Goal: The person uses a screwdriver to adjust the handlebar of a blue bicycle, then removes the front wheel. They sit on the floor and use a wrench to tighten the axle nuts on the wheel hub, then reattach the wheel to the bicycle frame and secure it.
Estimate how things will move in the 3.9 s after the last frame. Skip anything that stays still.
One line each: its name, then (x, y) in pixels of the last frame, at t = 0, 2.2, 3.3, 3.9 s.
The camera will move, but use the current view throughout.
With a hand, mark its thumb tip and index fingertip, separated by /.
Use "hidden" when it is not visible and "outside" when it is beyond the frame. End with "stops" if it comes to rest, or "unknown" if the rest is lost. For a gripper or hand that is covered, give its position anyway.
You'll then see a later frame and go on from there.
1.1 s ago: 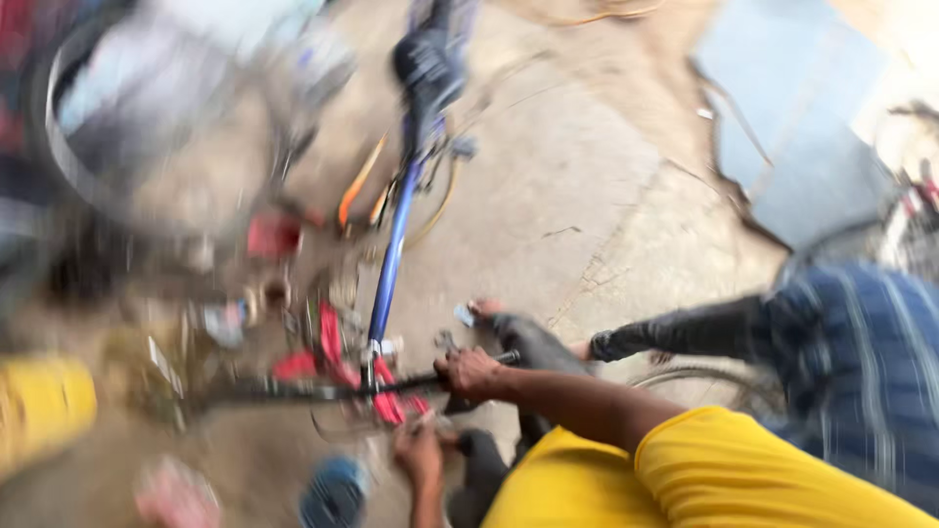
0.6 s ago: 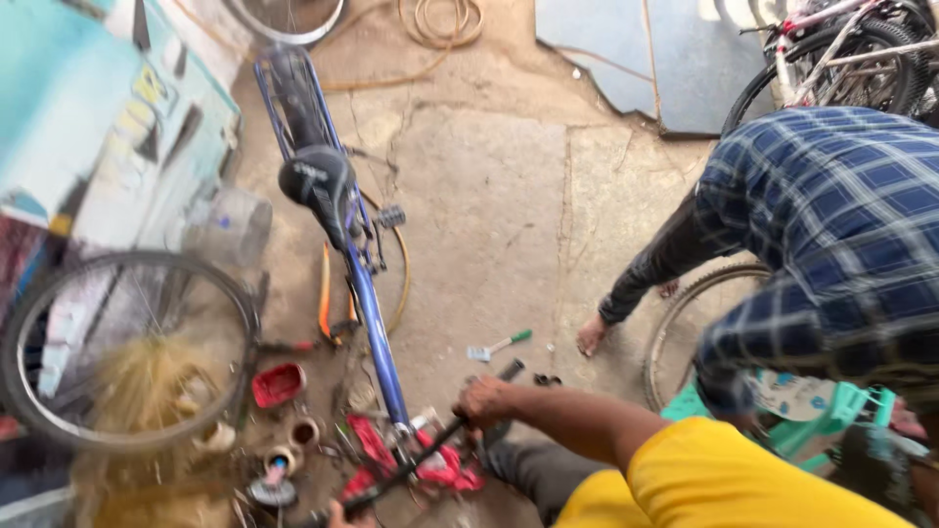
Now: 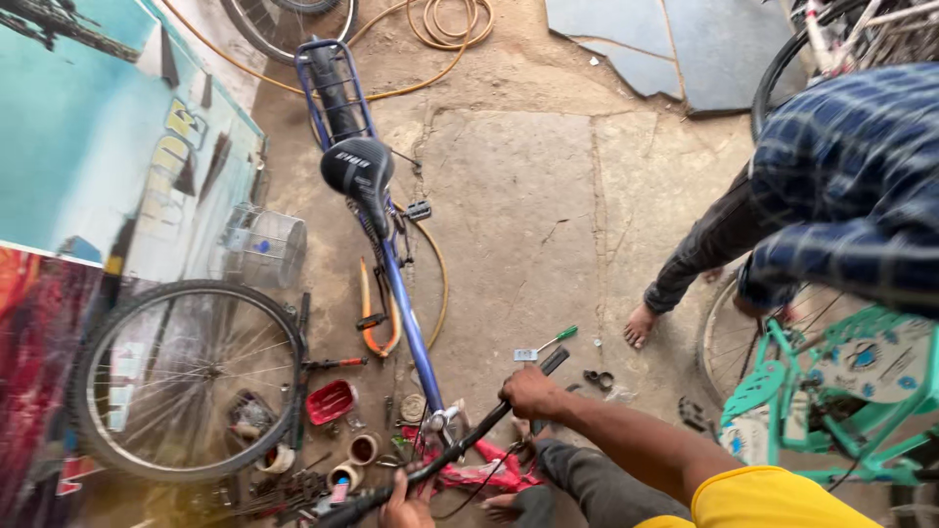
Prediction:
blue bicycle: (402, 301) (424, 413) (423, 432) (382, 394)
left hand: (395, 460)/(400, 457) (377, 437)/(367, 439) (343, 520)/(331, 527) (179, 475)/(167, 480)

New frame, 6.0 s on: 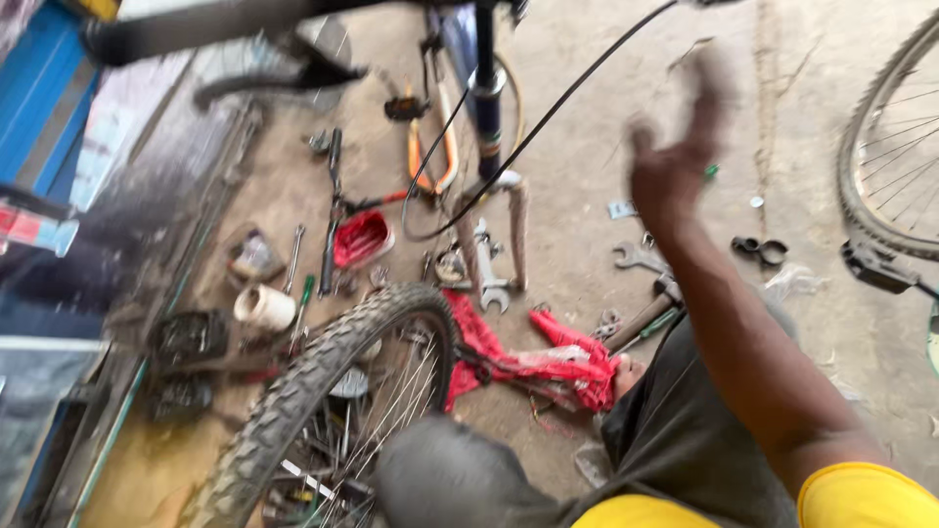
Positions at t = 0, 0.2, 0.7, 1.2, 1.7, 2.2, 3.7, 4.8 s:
blue bicycle: (481, 103) (481, 103) (481, 103) (475, 111) (454, 9) outside (489, 60) (424, 65)
bicycle wheel with knobby tire: (345, 433) (326, 395) (357, 371) (411, 327) (421, 319) (422, 295) (481, 239) (521, 253)
left hand: (200, 429)/(155, 392) (218, 411)/(171, 370) (278, 378)/(219, 324) (330, 371)/(321, 309) (380, 355)/(345, 281) (396, 299)/(336, 228) (402, 131)/(409, 160) (433, 170)/(439, 194)
right hand: (626, 135)/(670, 79) (757, 98)/(823, 25) (642, 175)/(658, 153) (499, 233)/(507, 222) (495, 162)/(500, 175) (479, 122)/(493, 138) (477, 124)/(490, 145) (497, 156)/(488, 152)

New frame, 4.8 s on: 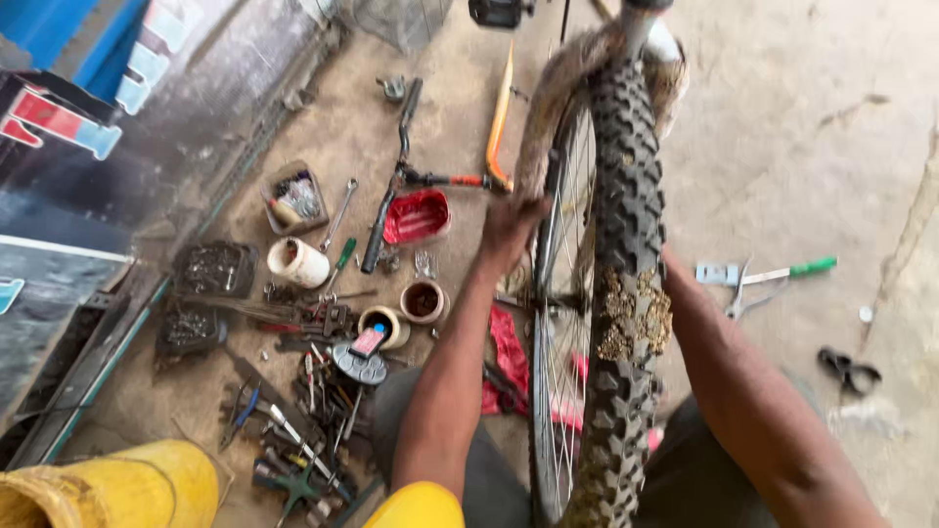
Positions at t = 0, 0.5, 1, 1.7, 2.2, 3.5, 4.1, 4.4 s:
blue bicycle: (572, 73) (547, 91) (528, 99) (553, 118) (571, 148) (567, 155) (559, 159) (556, 163)
bicycle wheel with knobby tire: (594, 301) (582, 290) (564, 285) (596, 299) (608, 287) stops
left hand: (540, 205)/(532, 224) (554, 191)/(547, 200) (542, 198)/(540, 211) (573, 197)/(565, 212) (530, 227)/(525, 243) (532, 274)/(527, 290) (540, 288)/(540, 281) (537, 288)/(533, 277)
right hand: (609, 191)/(597, 178) (613, 210)/(586, 200) (632, 199)/(621, 204) (638, 258)/(637, 235) (624, 207)/(625, 202) (613, 215)/(612, 250) (612, 209)/(611, 241) (611, 208)/(611, 238)

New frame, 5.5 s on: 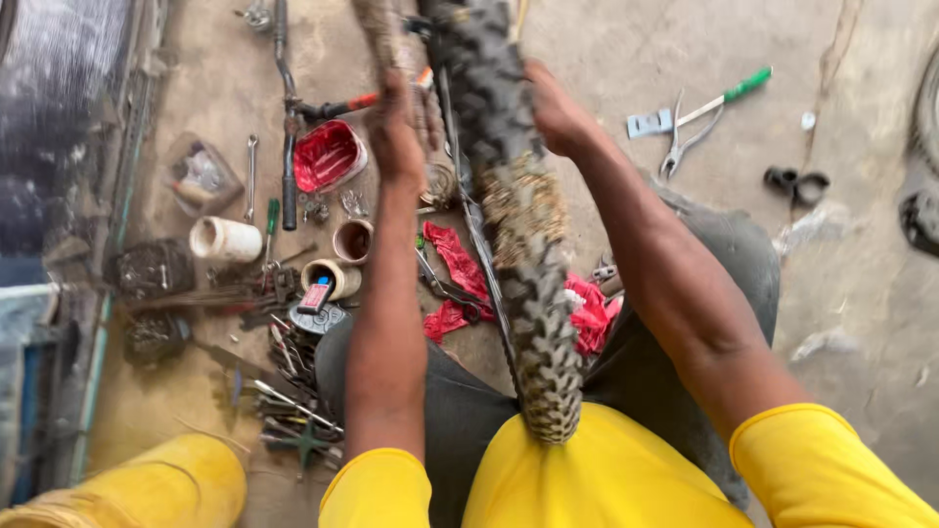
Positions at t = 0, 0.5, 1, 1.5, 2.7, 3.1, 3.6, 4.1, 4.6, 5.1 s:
blue bicycle: (384, 37) (355, 17) (325, 0) (377, 37) (407, 64) (410, 64) (409, 60) (411, 66) (415, 66) (421, 74)
bicycle wheel with knobby tire: (499, 205) (466, 212) (453, 212) (502, 209) (516, 200) (510, 199) (512, 200) stops
left hand: (386, 90)/(425, 109) (380, 106)/(392, 108) (370, 112)/(384, 107) (385, 108)/(426, 127) (398, 98)/(438, 124) (402, 97)/(440, 128) (401, 102)/(440, 128) (401, 103)/(440, 127) (407, 109)/(447, 133) (412, 110)/(452, 134)
right hand: (499, 99)/(481, 82) (490, 84)/(486, 88) (495, 91)/(485, 89) (527, 192)/(520, 195) (538, 185)/(536, 178) (528, 204)/(532, 191) (530, 198)/(534, 184) (536, 200)/(537, 186) (534, 199)/(536, 170) (539, 193)/(539, 167)

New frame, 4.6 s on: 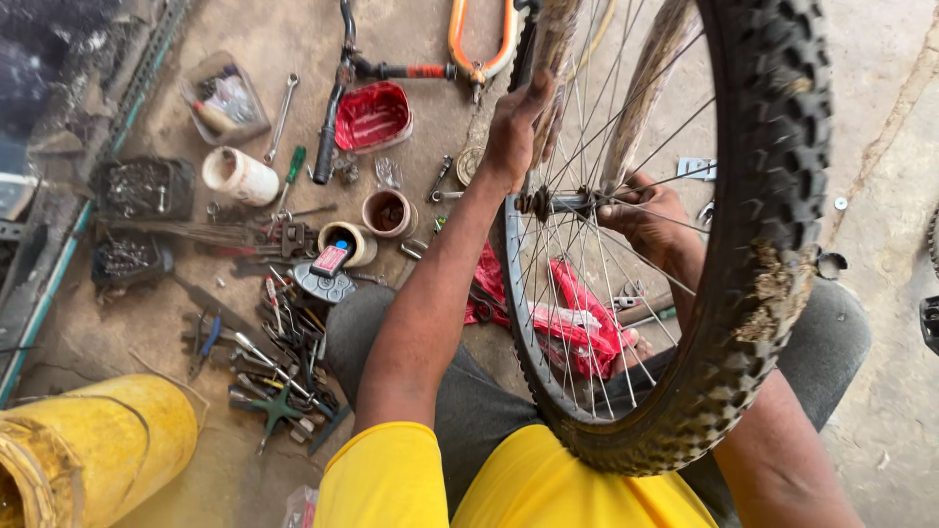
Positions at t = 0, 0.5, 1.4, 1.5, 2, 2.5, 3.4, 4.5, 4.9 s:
blue bicycle: (555, 41) (558, 51) (562, 62) (556, 63) (551, 61) (548, 76) (556, 78) (550, 80) (547, 92)
left hand: (538, 84)/(555, 120) (543, 87)/(559, 122) (545, 82)/(567, 116) (545, 82)/(566, 116) (539, 79)/(563, 108) (572, 102)/(555, 125) (573, 115)/(573, 124) (576, 125)/(558, 135) (574, 137)/(552, 148)
right hand: (608, 210)/(611, 181) (616, 205)/(618, 179) (667, 103)/(625, 118) (666, 104)/(624, 119) (659, 96)/(620, 115) (675, 94)/(612, 127) (639, 77)/(577, 97) (633, 97)/(589, 109) (692, 68)/(653, 79)

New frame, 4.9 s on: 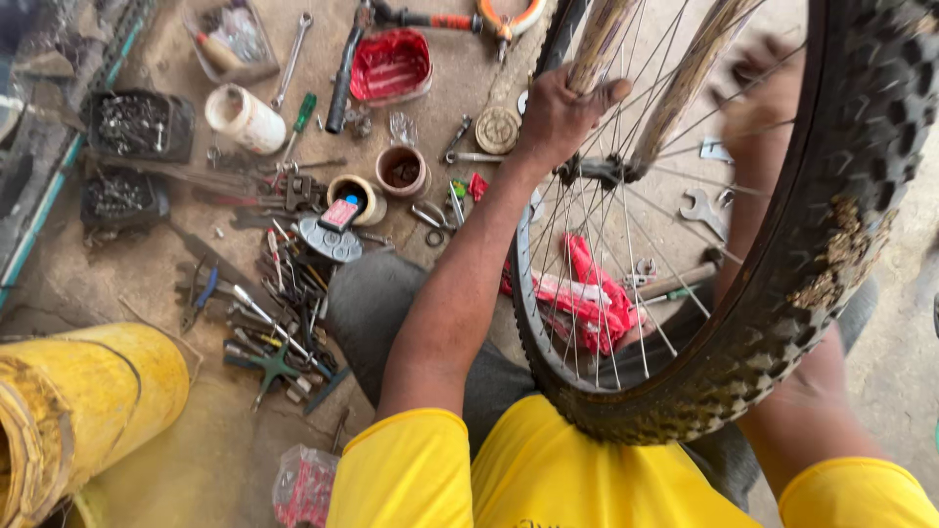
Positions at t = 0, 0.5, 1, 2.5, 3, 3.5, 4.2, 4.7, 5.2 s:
blue bicycle: (599, 41) (600, 35) outside outside outside (597, 68) (556, 58) (599, 54) outside
bicycle wheel with knobby tire: (624, 172) (630, 179) (637, 180) (608, 227) (616, 227) (620, 210) (605, 190) (625, 208) (622, 211)
small silver ring wrench: (475, 157) (475, 157) (475, 157) (475, 157) (475, 157) (475, 157) (475, 157) (475, 157) (501, 186)
left hand: (625, 92)/(594, 106) (610, 107)/(586, 112) outside outside outside (654, 26)/(611, 9) (497, 89)/(497, 117) (488, 175)/(488, 156) (478, 196)/(473, 196)
right hand: (751, 30)/(705, 40) (753, 32)/(686, 25) (725, 19)/(685, 16) unknown

